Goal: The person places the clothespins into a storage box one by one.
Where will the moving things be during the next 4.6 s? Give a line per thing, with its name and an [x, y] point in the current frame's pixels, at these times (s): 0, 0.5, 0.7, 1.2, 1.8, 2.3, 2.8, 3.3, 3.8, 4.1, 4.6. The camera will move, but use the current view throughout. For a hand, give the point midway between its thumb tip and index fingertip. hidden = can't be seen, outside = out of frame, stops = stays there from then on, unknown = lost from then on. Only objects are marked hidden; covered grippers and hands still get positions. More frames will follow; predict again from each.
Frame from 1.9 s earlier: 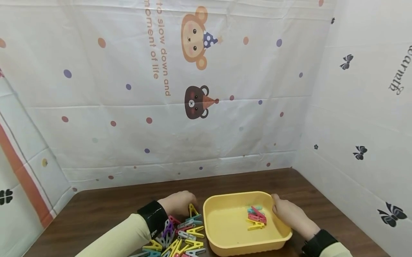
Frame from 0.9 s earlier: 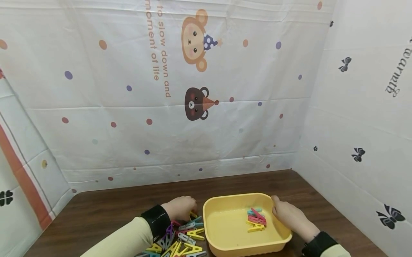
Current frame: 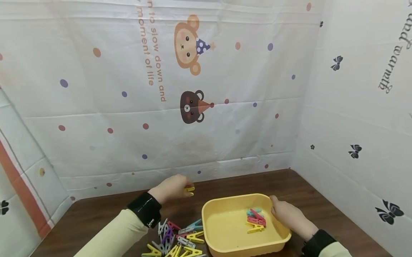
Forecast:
yellow clothespin: [189, 191] [206, 173] [213, 171] [250, 181] [266, 203] [263, 211] [258, 217] [250, 216] [242, 215] stops
left hand: [192, 197] [210, 179] [218, 176] [254, 187] [271, 208] [269, 218] [261, 223] [258, 224] [251, 210] [236, 195] [199, 212]

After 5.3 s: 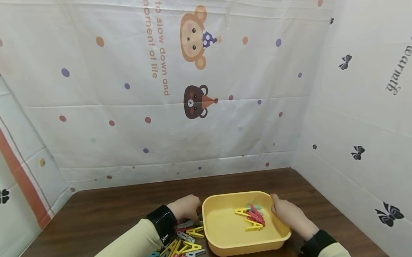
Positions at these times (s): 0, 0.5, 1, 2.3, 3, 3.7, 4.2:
teal clothespin: [196, 218] [198, 216] [189, 198] [251, 201] [251, 205] [253, 210] [245, 217]
left hand: [201, 223] [199, 220] [193, 203] [253, 202] [254, 209] [257, 215] [253, 212]

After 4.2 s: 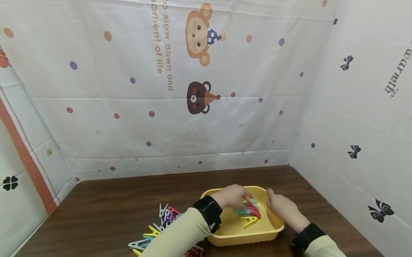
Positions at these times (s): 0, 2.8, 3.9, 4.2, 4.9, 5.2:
gray clothespin: [164, 210] [165, 200] [221, 161] [242, 170] [240, 197] [231, 209]
left hand: [251, 206] [163, 201] [224, 164] [244, 172] [241, 201] [237, 209]

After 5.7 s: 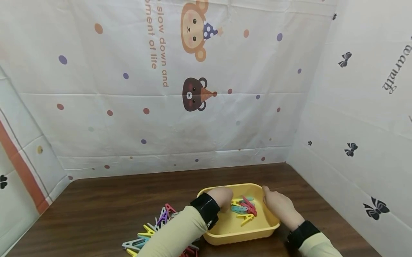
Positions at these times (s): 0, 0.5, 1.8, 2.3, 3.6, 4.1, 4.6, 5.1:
red clothespin: [170, 208] [170, 208] [170, 208] [172, 209] [171, 201] [201, 174] [239, 179] [241, 198]
left hand: [224, 209] [236, 203] [176, 210] [171, 212] [171, 207] [200, 180] [241, 185] [243, 206]

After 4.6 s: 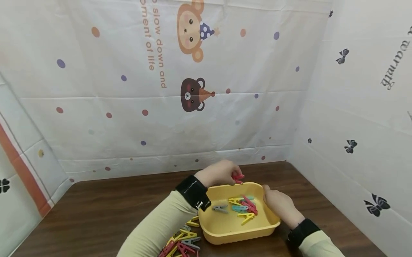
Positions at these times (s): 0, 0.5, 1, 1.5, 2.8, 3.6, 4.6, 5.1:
red clothespin: [238, 178] [241, 197] [237, 207] [231, 210] [227, 209] stops
gray clothespin: [180, 213] [180, 213] [180, 213] [180, 213] [180, 213] [183, 211] [216, 175] [245, 186]
left hand: [240, 184] [243, 205] [235, 214] [230, 213] [193, 205] [178, 216] [212, 180] [243, 189]

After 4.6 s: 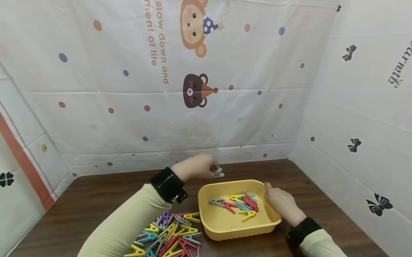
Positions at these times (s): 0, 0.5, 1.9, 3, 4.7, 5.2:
gray clothespin: [218, 172] [246, 184] [233, 215] [234, 217] stops
left hand: [214, 177] [245, 187] [232, 214] [239, 217] unknown

